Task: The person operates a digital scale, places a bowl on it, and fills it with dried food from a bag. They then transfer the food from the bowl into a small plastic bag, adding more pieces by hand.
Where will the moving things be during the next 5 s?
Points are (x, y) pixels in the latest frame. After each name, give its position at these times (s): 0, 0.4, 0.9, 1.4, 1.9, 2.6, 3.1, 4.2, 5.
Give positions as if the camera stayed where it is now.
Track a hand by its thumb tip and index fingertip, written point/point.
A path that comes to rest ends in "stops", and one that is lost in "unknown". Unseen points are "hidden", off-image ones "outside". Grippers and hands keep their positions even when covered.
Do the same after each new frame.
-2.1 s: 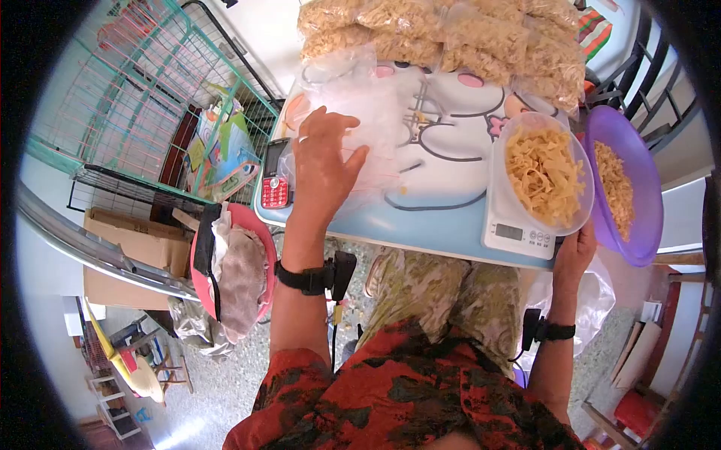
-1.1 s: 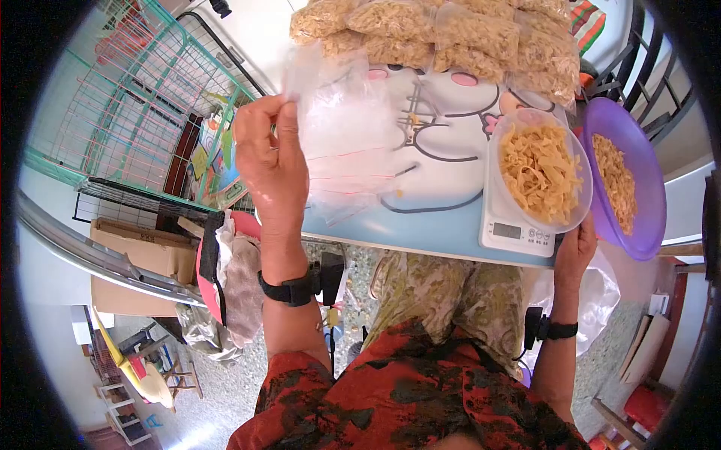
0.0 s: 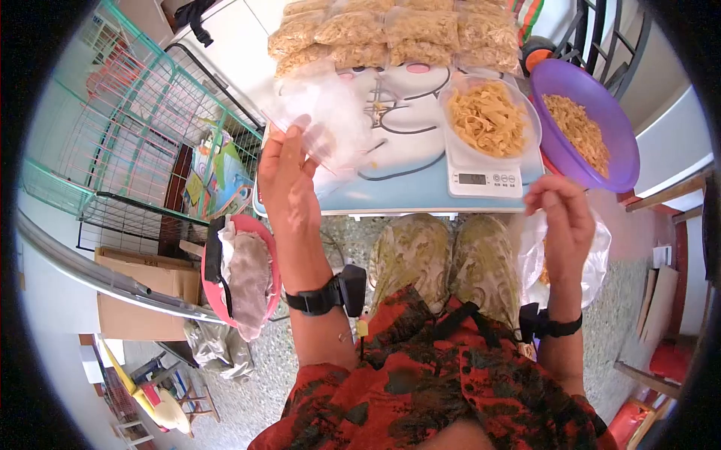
small clear zip bag: (310, 126) (411, 203) (462, 238) (460, 255) (458, 257) (459, 267) (465, 276) (462, 299) (441, 266)
left hand: (293, 128)/(300, 122) (408, 214)/(406, 203) (442, 260)/(438, 248) (405, 244)/(402, 232) (419, 261)/(420, 263) (408, 248)/(403, 245) (472, 293)/(465, 275) (453, 273)/(454, 262) (438, 268)/(428, 258)
right hand: (549, 194)/(541, 181) (443, 244)/(444, 188) (494, 225)/(458, 214) (510, 239)/(471, 232) (502, 246)/(473, 239) (494, 284)/(474, 277) (469, 277)/(465, 285) (473, 284)/(474, 257) (458, 268)/(475, 256)

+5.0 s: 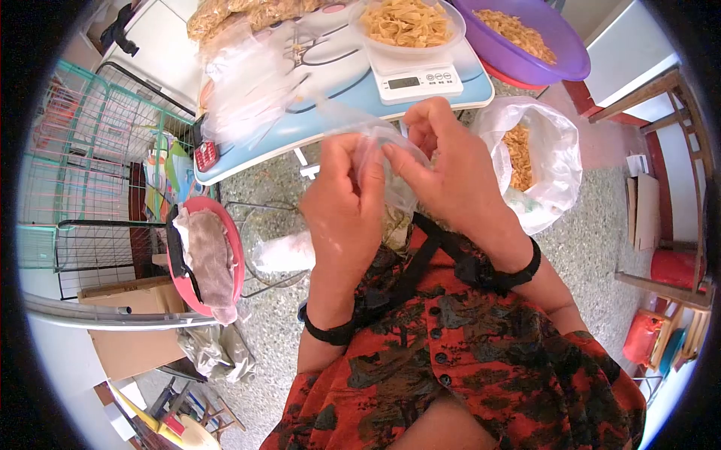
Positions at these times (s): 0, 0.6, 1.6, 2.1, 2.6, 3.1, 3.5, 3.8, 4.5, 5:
small clear zip bag: (377, 152) (385, 160) (377, 155) (350, 164) (273, 111) (258, 59) (323, 29) (324, 18) (314, 32) (319, 29)
left hand: (374, 155)/(360, 148) (371, 153)/(359, 157) (346, 136)/(339, 142) (305, 121)/(318, 144) (218, 95)/(231, 100) (232, 49)/(236, 60) (302, 10)/(303, 20) outside/(303, 9) (290, 20)/(295, 26) (293, 15)/(297, 23)
right hand: (397, 149)/(415, 133) (409, 143)/(416, 117) (394, 192)/(405, 177) (385, 211)/(374, 192) (491, 78)/(486, 57) (485, 13)/outside (424, 5)/outside (402, 11)/outside outside (406, 6)/outside

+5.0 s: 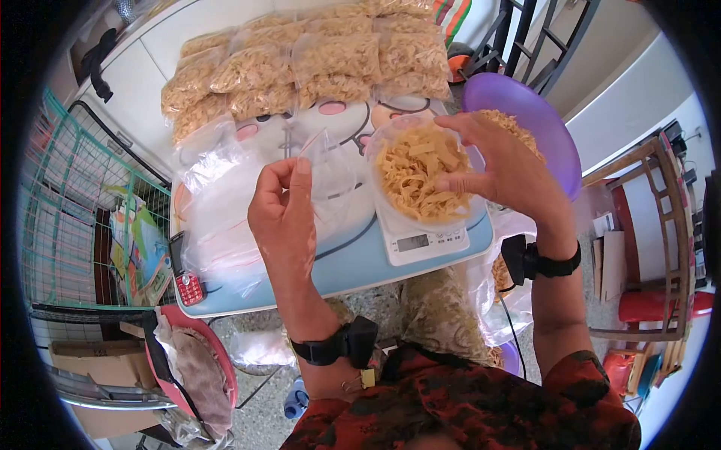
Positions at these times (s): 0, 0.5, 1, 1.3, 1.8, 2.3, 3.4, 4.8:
small clear zip bag: (333, 186) (334, 182) (330, 183) (329, 182) (312, 188) (342, 186) (333, 214) (301, 219)
clump of dried yellow strips: hidden (431, 153) (445, 137) (461, 113) (469, 118) (457, 117) (339, 175) (302, 222)
left hand: (302, 160)/(304, 166) (304, 160)/(307, 164) (304, 156)/(307, 163) (304, 158)/(308, 168) (288, 163)/(290, 171) (322, 162)/(329, 168) (297, 172)/(325, 169) (283, 184)/(289, 181)
right hand: (447, 181)/(445, 123) (436, 181)/(425, 141) (462, 140)/(464, 122) (482, 116)/(479, 110) (486, 117)/(477, 108) (478, 120)/(470, 108) (350, 183)/(360, 172) (325, 223)/(314, 198)

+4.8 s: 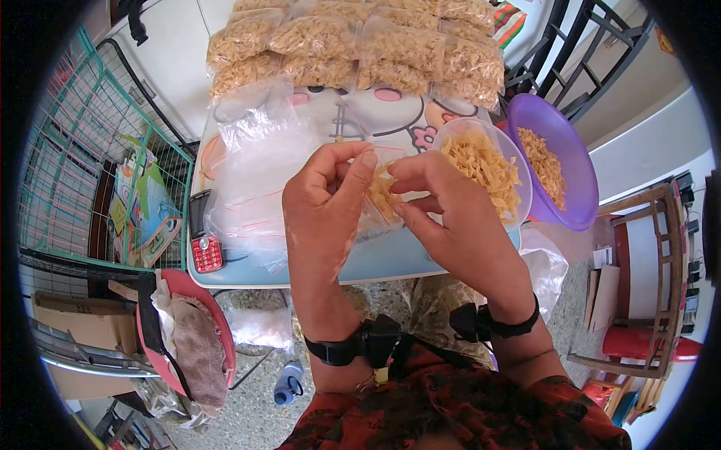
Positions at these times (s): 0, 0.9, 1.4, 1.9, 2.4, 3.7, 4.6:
small clear zip bag: (380, 193) (366, 192) (382, 180) (395, 179) stops
clump of dried yellow strips: (381, 197) (362, 207) (378, 193) (387, 191) stops
left hand: (370, 154)/(370, 153) (339, 140)/(335, 153) (340, 137)/(340, 142) (364, 135)/(363, 140) (360, 134)/(359, 141) (361, 137)/(360, 142) (366, 137)/(363, 142)
right hand: (406, 202)/(399, 174) (406, 228)/(395, 210) (533, 181)/(533, 166) (501, 157)/(495, 133) (505, 142)/(506, 134) (501, 175)/(498, 156) (499, 198)/(492, 153)

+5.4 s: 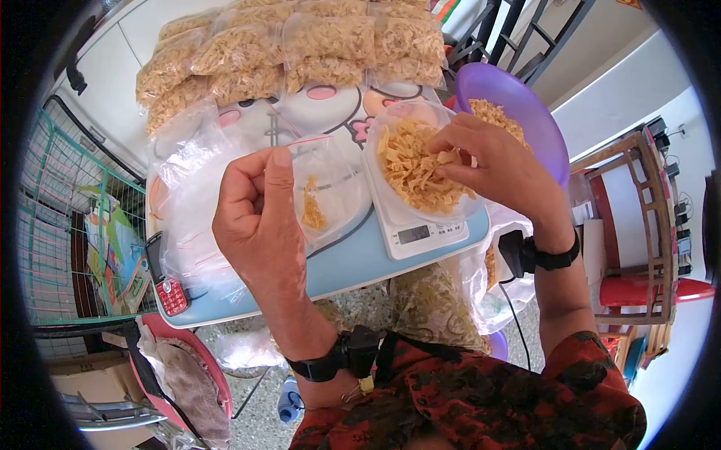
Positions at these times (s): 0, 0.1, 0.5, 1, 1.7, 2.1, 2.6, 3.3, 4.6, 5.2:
small clear zip bag: (321, 189) (321, 189) (323, 190) (320, 191) (323, 190) (326, 189) (328, 189) (326, 190) (330, 193) (317, 211)
clump of dried yellow strips: (312, 208) (312, 208) (313, 208) (312, 210) (317, 208) (320, 207) (322, 207) (319, 208) (319, 233) (313, 238)
clump of dried yellow strips: hidden hidden (443, 172) (456, 134) (486, 99) (472, 93) (442, 131) (435, 139) (350, 141) (314, 187)
right hand: (445, 175)/(442, 149) (446, 179)/(441, 148) (445, 190)/(438, 154) (463, 135)/(464, 128) (503, 94)/(491, 76) (486, 88)/(478, 71) (437, 137)/(442, 113) (443, 142)/(434, 117) (366, 144)/(357, 125) (342, 191)/(331, 184)

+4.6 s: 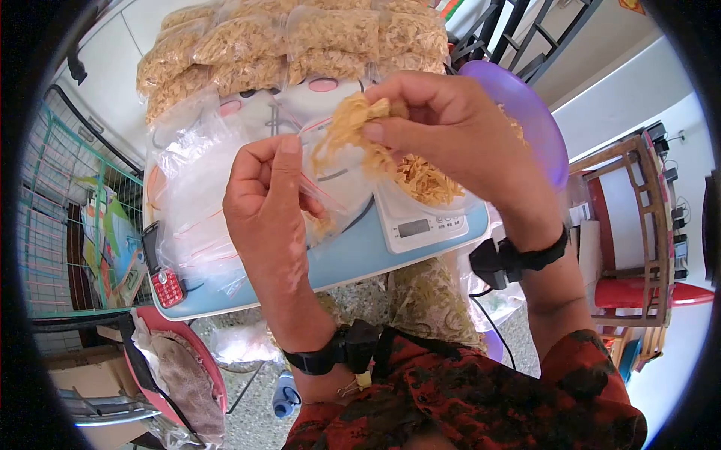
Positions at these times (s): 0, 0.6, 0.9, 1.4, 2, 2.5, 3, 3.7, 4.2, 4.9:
small clear zip bag: (332, 182) (319, 201) (313, 204) (313, 219) (313, 223) (290, 213) (307, 192) stops
clump of dried yellow strips: (321, 223) (314, 228) (309, 232) (311, 243) hidden hidden hidden hidden hidden hidden
clump of dried yellow strips: (355, 129) (316, 176) (310, 184) (315, 208) (302, 212) (290, 217) (308, 196) stops
left hand: (288, 139)/(293, 146) (283, 146)/(291, 148) (280, 149)/(290, 150) (290, 158)/(299, 162) (294, 180)/(304, 183) (220, 171)/(232, 171) (251, 151)/(256, 140) (261, 148)/(262, 141) stops
right hand: (371, 132)/(362, 115) (344, 181)/(334, 173) (329, 181)/(321, 165) (318, 193)/(321, 175) (321, 271)/(318, 235) (364, 278)/(352, 262) (443, 172)/(425, 131) (461, 150)/(454, 132) (459, 148)/(458, 131) (440, 153)/(436, 129)

